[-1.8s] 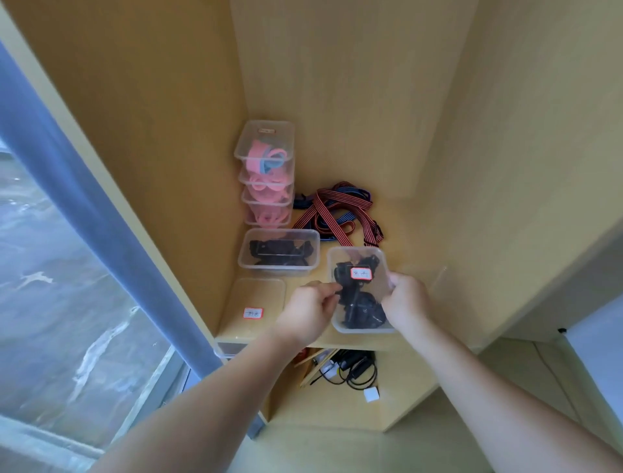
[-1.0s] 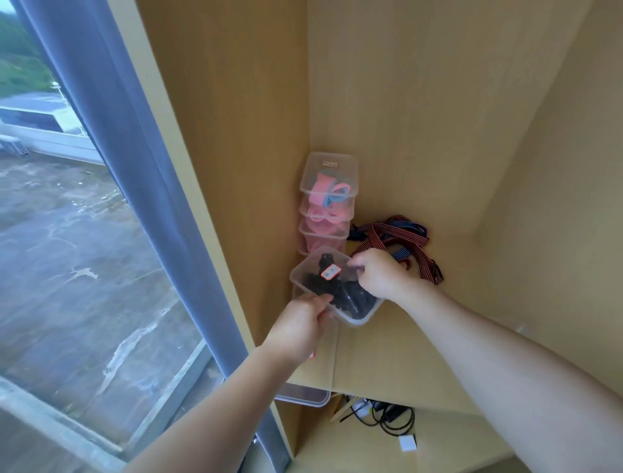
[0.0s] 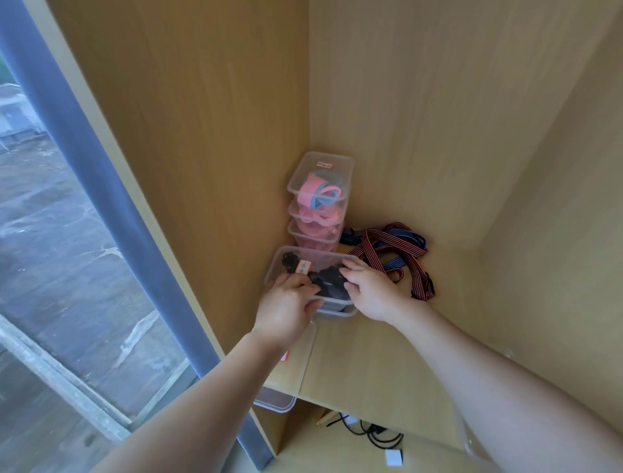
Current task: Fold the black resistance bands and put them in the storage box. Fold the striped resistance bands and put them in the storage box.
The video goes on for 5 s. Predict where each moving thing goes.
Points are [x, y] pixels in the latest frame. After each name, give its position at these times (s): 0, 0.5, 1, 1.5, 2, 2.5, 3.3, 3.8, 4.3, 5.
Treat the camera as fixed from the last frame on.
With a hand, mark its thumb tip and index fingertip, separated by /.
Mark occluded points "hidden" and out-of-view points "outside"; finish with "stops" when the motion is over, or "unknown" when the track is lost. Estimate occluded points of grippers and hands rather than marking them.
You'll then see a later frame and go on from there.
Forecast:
clear open plastic box: [489, 405] [489, 405] [496, 414] [483, 410] [389, 374] [388, 359] stops
red and black striped band: [378, 244] [378, 244] [378, 244] [378, 244] [378, 244] [378, 244] [379, 257] [412, 232] [420, 224] [407, 227]
left hand: [317, 308]/[316, 294] [381, 331]/[391, 327] [415, 392]/[428, 394] [419, 395]/[438, 390] [354, 367]/[360, 369] [355, 330]/[367, 326] [365, 267]/[365, 275] [403, 259]/[406, 240] [411, 228]/[416, 221] [398, 238]/[391, 234]
right hand: [347, 279]/[340, 262] [432, 320]/[430, 304] [479, 460]/[478, 445] [471, 454]/[448, 442] [410, 387]/[410, 382] [440, 333]/[429, 333] [389, 314]/[403, 305] [410, 236]/[409, 229] [409, 231]/[397, 211] [392, 241]/[392, 239]

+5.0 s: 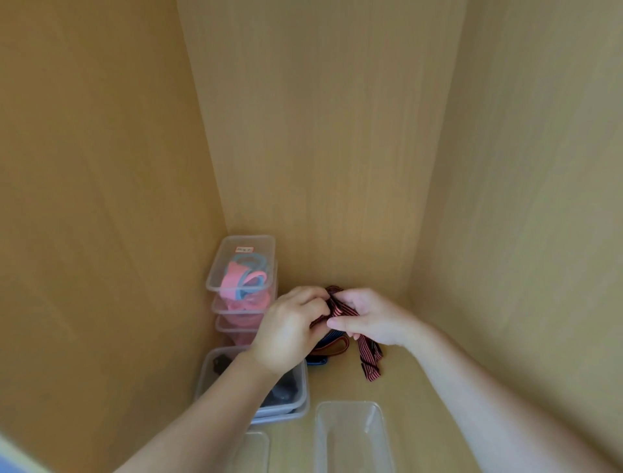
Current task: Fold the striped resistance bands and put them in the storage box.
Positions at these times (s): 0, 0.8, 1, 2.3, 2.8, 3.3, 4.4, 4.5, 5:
red and black striped band: [337, 307] [337, 338] [337, 337] [333, 341] [331, 341] [326, 330] stops
left hand: [332, 317]/[325, 314] [342, 334]/[342, 344] [343, 329]/[344, 335] [344, 333]/[344, 344] [337, 322]/[339, 333] [314, 307]/[324, 317] [334, 327]/[335, 330] [334, 325]/[336, 330] [330, 308]/[332, 318]
right hand: [326, 322]/[327, 318] [350, 325]/[344, 331] [344, 328]/[343, 337] [337, 335]/[355, 340] [335, 329]/[354, 336] [321, 357]/[323, 317] [345, 323]/[349, 325] [345, 322]/[355, 328] [339, 310]/[339, 319]

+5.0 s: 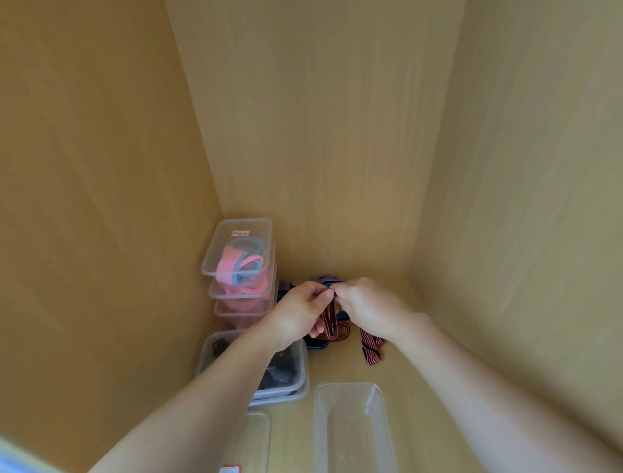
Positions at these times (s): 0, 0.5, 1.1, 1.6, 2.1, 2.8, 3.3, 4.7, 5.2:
red and black striped band: [330, 314] [323, 300] [333, 312] [331, 309] [319, 309] [320, 287] [321, 301] [320, 281] [331, 272]
left hand: [330, 290]/[333, 299] [304, 281]/[314, 288] [330, 304]/[332, 318] [331, 294]/[338, 302] [320, 277]/[325, 289] [299, 272]/[309, 276] [322, 299]/[327, 305] [313, 273]/[315, 269] [330, 262]/[330, 275]
right hand: [340, 291]/[340, 300] [342, 318]/[332, 313] [340, 314]/[347, 310] [334, 303]/[347, 303] [320, 329]/[322, 283] [331, 298]/[321, 268] [341, 291]/[334, 290] [325, 287]/[324, 272] [331, 269]/[330, 259]

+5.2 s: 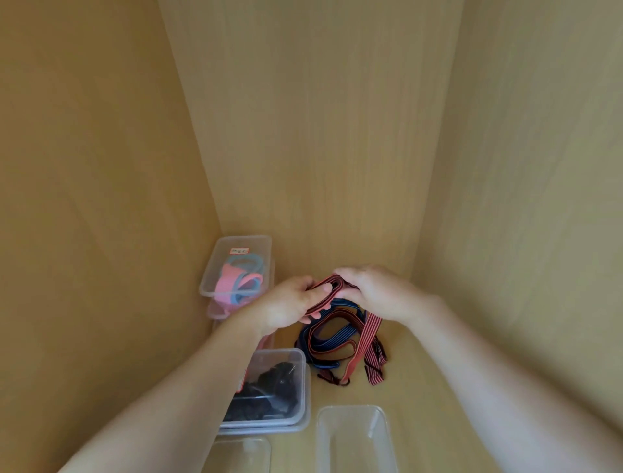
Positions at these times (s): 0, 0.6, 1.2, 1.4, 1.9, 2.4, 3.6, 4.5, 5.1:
red and black striped band: [331, 292] [327, 300] [328, 309] [329, 327] [327, 340] [331, 329] [331, 323] [337, 338] [348, 343]
left hand: [329, 282]/[330, 294] [324, 286]/[330, 294] [320, 299]/[319, 295] [320, 304]/[321, 310] [324, 318]/[327, 335] [315, 306]/[322, 319] [326, 315]/[326, 316] [336, 323]/[335, 331] [339, 338]/[352, 338]
right hand: [331, 288]/[330, 278] [336, 300]/[330, 276] [324, 331]/[322, 311] [334, 340]/[332, 330] [339, 334]/[325, 322] [333, 345]/[323, 304] [343, 329]/[335, 299] [347, 344]/[343, 299] [337, 377]/[349, 328]

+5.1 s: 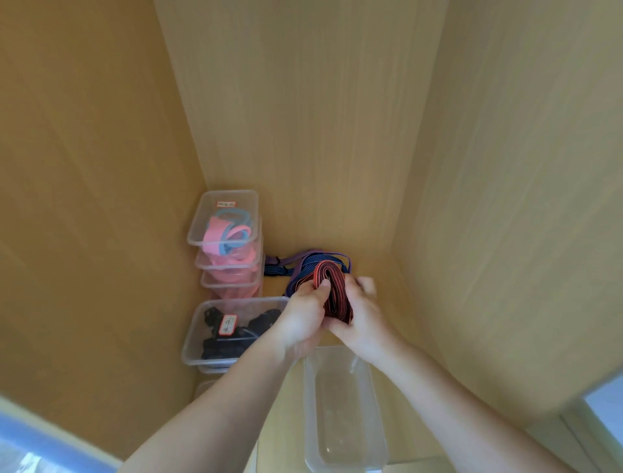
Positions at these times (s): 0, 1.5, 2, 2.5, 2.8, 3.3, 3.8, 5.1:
red and black striped band: [333, 291] [326, 385] [328, 388] [330, 379] stops
blue and black striped band: [311, 267] [311, 267] [311, 267] [311, 267] [311, 267] [311, 267] [300, 255] [340, 153]
left hand: [325, 284]/[337, 285] [303, 394]/[320, 390] [310, 391]/[327, 390] [318, 370]/[333, 369] [292, 317]/[300, 316] [272, 295]/[277, 289] [275, 287]/[280, 282] [316, 233]/[317, 236]
right hand: [323, 318]/[334, 275] [315, 401]/[339, 390] [339, 392]/[346, 398] [347, 324]/[345, 332] [328, 303]/[329, 307] [310, 314]/[316, 317] [314, 303]/[316, 301] [339, 203]/[310, 222]

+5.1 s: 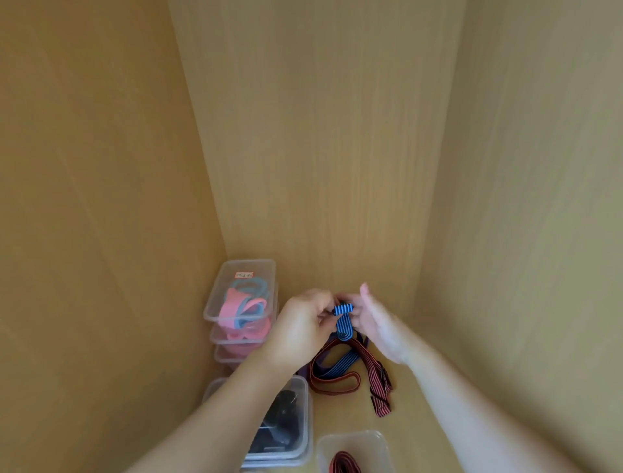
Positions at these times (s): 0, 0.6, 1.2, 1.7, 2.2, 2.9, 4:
blue and black striped band: [344, 322] [349, 334] [337, 352] [331, 349] [322, 332] [330, 344] [315, 330]
left hand: [330, 312]/[331, 317] [326, 320]/[327, 324] [336, 339]/[336, 343] [331, 350]/[335, 344] [318, 313]/[323, 312] [328, 335]/[331, 335] [308, 315]/[311, 311]
right hand: [353, 285]/[325, 300] [340, 309]/[329, 325] [339, 346]/[336, 350] [341, 339]/[331, 345] [330, 345]/[321, 321] [330, 337]/[332, 338] [322, 354]/[319, 335]

